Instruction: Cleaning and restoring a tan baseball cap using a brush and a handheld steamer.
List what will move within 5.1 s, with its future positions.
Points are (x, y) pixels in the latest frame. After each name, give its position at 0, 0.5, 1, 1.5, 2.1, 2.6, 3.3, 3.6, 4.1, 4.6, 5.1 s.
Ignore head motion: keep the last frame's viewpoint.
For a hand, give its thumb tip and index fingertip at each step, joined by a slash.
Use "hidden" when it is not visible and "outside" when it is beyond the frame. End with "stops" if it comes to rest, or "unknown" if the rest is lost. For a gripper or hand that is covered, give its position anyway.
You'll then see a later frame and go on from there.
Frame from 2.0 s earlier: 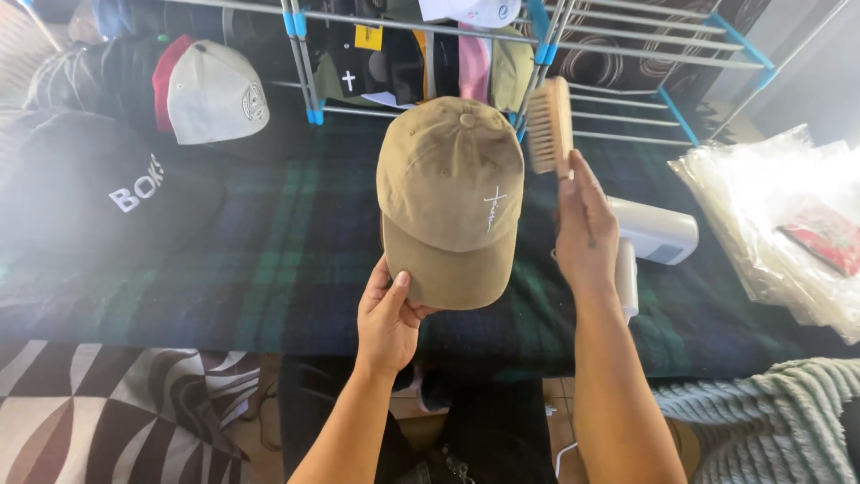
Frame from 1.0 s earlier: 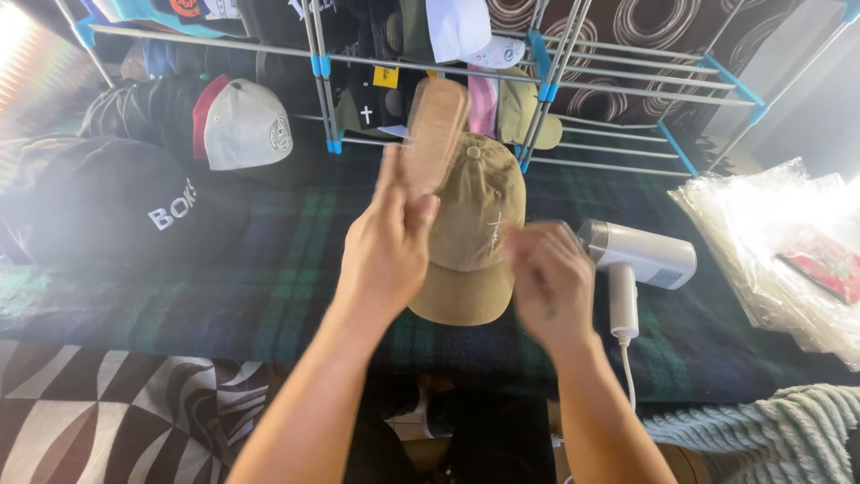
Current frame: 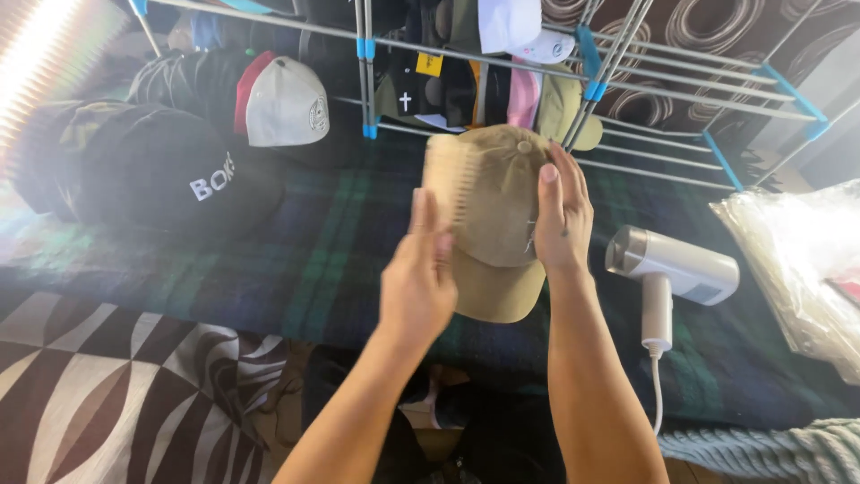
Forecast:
wooden brush: (445, 192) (403, 213) (417, 158) (474, 115) (416, 183) (396, 166) (497, 148) (572, 136) (566, 177) (617, 190) (562, 190)
left hand: (445, 241)/(427, 195) (391, 245)/(384, 215) (406, 187)/(397, 162) (452, 132)/(459, 115) (403, 191)/(403, 195) (403, 211)/(369, 182) (447, 271)/(443, 250) (442, 271)/(440, 252) (438, 274)/(438, 268) stops
right hand: (551, 168)/(554, 144) (538, 159)/(548, 137) (534, 160)/(538, 140) (535, 163)/(559, 129) (547, 159)/(555, 141) (495, 252)/(506, 232) (566, 148)/(559, 132) (619, 147)/(611, 150) (601, 230)/(606, 203) (630, 243)/(629, 216) (577, 257)/(580, 226)

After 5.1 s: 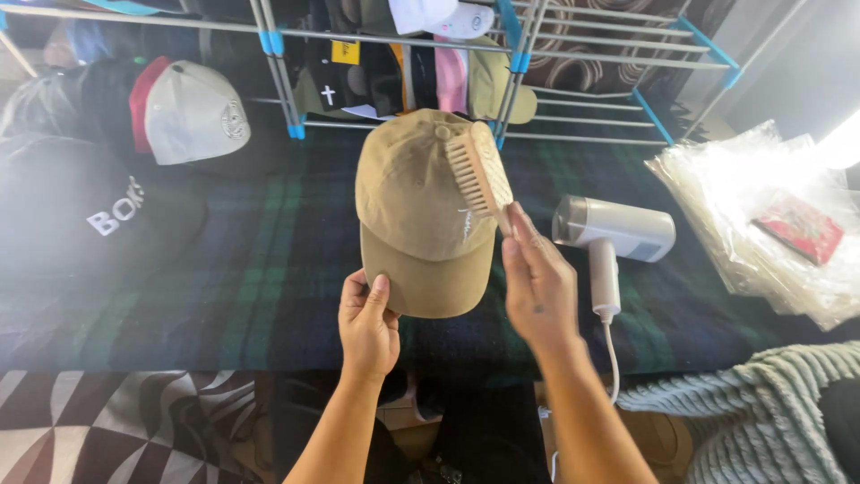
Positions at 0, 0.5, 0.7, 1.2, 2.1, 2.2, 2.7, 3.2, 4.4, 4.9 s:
wooden brush: (484, 175) (519, 223) (515, 220) (496, 196) (509, 143) (505, 172) (523, 161) (522, 203) (438, 220) (497, 162)
right hand: (509, 241)/(508, 209) (520, 273)/(536, 247) (507, 275)/(522, 243) (503, 267)/(512, 229) (533, 173)/(531, 158) (522, 181)/(515, 174) (536, 223)/(541, 191) (526, 255)/(536, 223) (489, 271)/(495, 268) (545, 221)/(543, 187)

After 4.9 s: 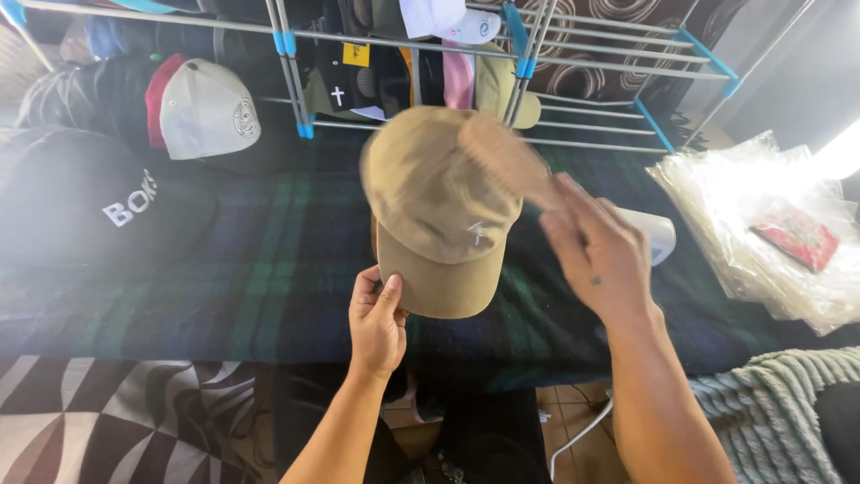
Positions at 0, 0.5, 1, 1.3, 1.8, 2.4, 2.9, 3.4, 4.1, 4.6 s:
wooden brush: (508, 163) (535, 87) (485, 108) (545, 83) (397, 272) (416, 313) (455, 274) (534, 236) (505, 278) (432, 279)
left hand: (392, 280)/(392, 272) (370, 179)/(338, 150) (371, 164)/(392, 179) (331, 196)/(351, 195) (351, 277)/(393, 236) (335, 279)/(415, 239) (335, 273)/(413, 224) (381, 259)/(400, 228) (375, 258)/(400, 234) (366, 258)/(406, 239)
right hand: (553, 221)/(552, 188) (547, 150)/(542, 141) (502, 147)/(491, 153) (552, 135)/(550, 137) (455, 290)/(439, 267) (476, 314)/(455, 296) (516, 298)/(500, 265) (568, 279)/(564, 256) (542, 320)/(541, 304) (480, 298)/(479, 289)

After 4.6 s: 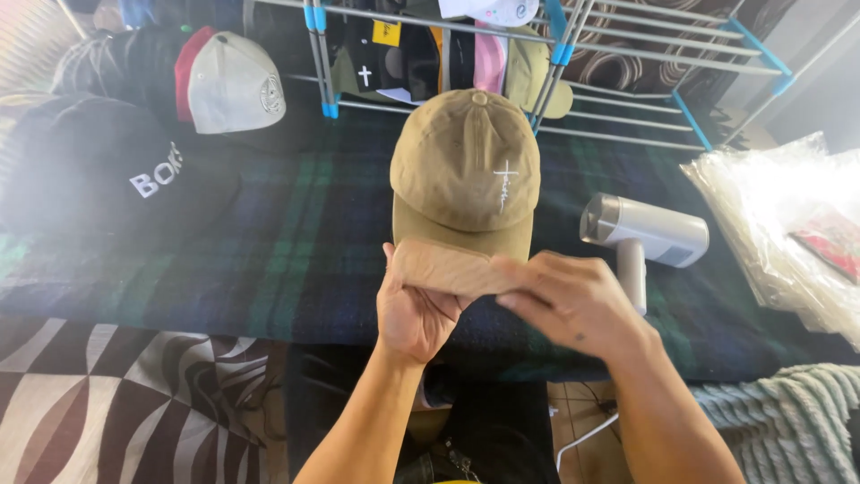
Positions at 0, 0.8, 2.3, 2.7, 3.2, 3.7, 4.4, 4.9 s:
wooden brush: (454, 270) (435, 135) (499, 89) (433, 139) (422, 250) (472, 172) (493, 216) (544, 173)
left hand: (388, 246)/(429, 228) (399, 244)/(437, 218) (373, 225)/(377, 209) (388, 232)/(409, 203) (355, 260)/(404, 238) (415, 259)/(408, 231) stops
right hand: (503, 292)/(502, 283) (493, 182)/(488, 152) (524, 137)/(541, 108) (477, 188)/(477, 148) (469, 294)/(458, 259) (508, 218)/(508, 196) (525, 271)/(528, 256) (554, 199)/(545, 194)

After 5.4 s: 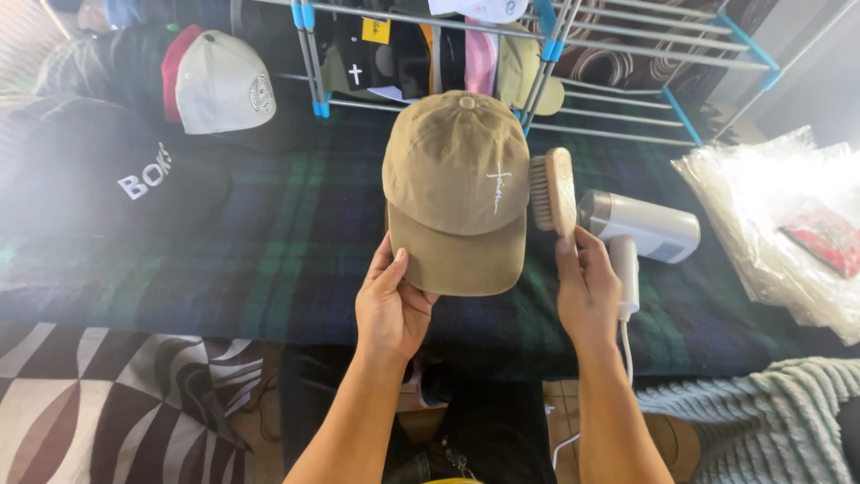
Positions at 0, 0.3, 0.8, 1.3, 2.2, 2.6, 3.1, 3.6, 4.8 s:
tan baseball cap: (456, 191) (456, 191) (452, 185) (590, 226) (457, 150) (461, 155) (456, 166) (453, 168) (460, 167)
wooden brush: (556, 196) (406, 317) (601, 233) (817, 164) (563, 57) (571, 51) (567, 111) (534, 200) (440, 194)
left hand: (401, 252)/(400, 224) (331, 265)/(402, 232) (400, 231)/(402, 205) (547, 178)/(536, 180) (413, 73)/(399, 62) (405, 67)/(405, 77) (375, 146)/(375, 132) (442, 235)/(442, 227) (464, 299)/(453, 260)
right hand: (567, 242)/(577, 231) (460, 350)/(451, 312) (586, 297)/(587, 318) (708, 209)/(729, 215) (512, 102)/(535, 114) (521, 109)/(541, 114) (528, 152)/(536, 161) (500, 227)/(521, 243) (469, 250)/(479, 211)

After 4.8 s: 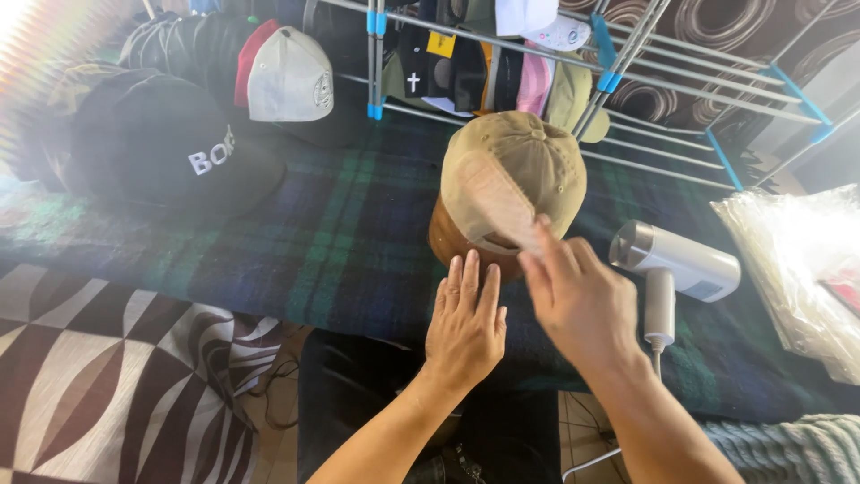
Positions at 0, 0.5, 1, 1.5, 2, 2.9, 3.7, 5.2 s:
wooden brush: (501, 202) (457, 182) (450, 186) (419, 238) (623, 174) (562, 177) (619, 147) (598, 163)
left hand: (500, 307)/(495, 268) (519, 308)/(521, 260) (515, 311)/(526, 263) (523, 295)/(534, 258) (461, 269)/(454, 207) (449, 261)/(452, 195) (446, 271)/(447, 209) (450, 279)/(469, 221)
right hand: (523, 259)/(538, 222) (488, 241)/(478, 197) (496, 247)/(477, 205) (475, 281)/(472, 252) (628, 231)/(642, 203) (592, 241)/(598, 206) (628, 202)/(633, 179) (626, 183)/(616, 171)

